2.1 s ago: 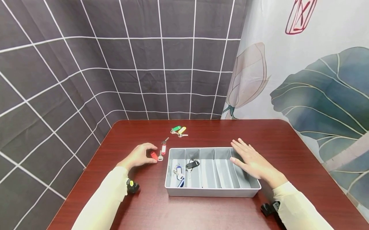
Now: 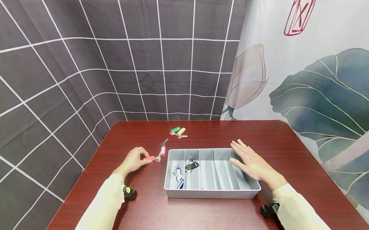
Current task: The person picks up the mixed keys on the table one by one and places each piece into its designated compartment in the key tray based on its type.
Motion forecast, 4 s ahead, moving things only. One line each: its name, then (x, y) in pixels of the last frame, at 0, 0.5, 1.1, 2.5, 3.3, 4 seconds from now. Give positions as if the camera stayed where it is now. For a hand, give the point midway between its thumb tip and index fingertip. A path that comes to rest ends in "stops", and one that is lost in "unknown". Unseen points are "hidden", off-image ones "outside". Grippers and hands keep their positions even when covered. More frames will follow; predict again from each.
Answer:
key with plain red tag: (152, 158) (152, 159) (153, 156) (161, 149) (175, 147) (192, 151)
left hand: (152, 161) (150, 162) (152, 159) (161, 151) (174, 149) (192, 153)

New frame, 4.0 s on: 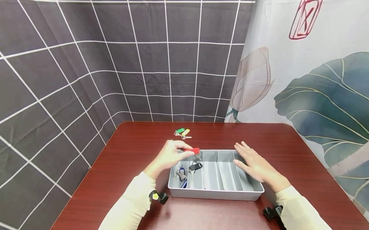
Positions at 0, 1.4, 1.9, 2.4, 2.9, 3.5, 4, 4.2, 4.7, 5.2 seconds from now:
key with plain red tag: (195, 151) (210, 157) (210, 164) (207, 167) (211, 170) stops
left hand: (196, 153) (211, 158) (212, 161) (212, 163) (212, 162) (211, 161) (207, 158) (202, 155) (187, 151) (169, 148)

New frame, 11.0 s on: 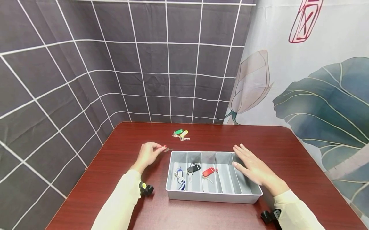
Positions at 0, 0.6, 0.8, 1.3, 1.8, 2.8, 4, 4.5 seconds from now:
key with white-labelled red tag: (164, 148) (164, 145) (165, 143) (169, 141) (183, 145) (207, 153) (208, 162) (207, 165)
left hand: (166, 149) (165, 145) (166, 144) (171, 142) (184, 145) (209, 154) (212, 163) (211, 163)

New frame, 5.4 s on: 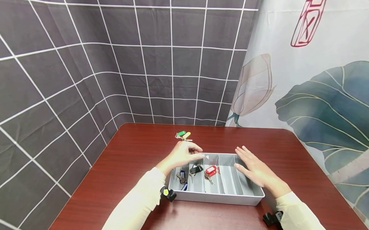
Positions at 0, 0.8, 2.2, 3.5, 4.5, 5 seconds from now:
gray compartment tray: (216, 178) (216, 178) (195, 171) (186, 169) stops
left hand: (205, 156) (186, 156) (177, 156) (169, 155) (169, 157) unknown

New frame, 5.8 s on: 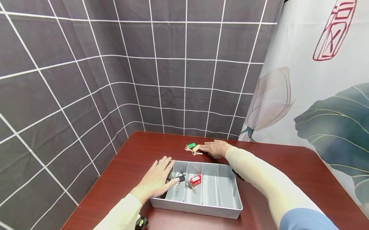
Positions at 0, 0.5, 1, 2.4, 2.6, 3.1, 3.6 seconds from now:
key with yellow tag: (196, 149) (196, 149) (200, 148) (222, 151) (226, 152) (236, 157) (242, 159)
right hand: (206, 152) (204, 157) (210, 156) (236, 160) (240, 162) (249, 167) (254, 168)

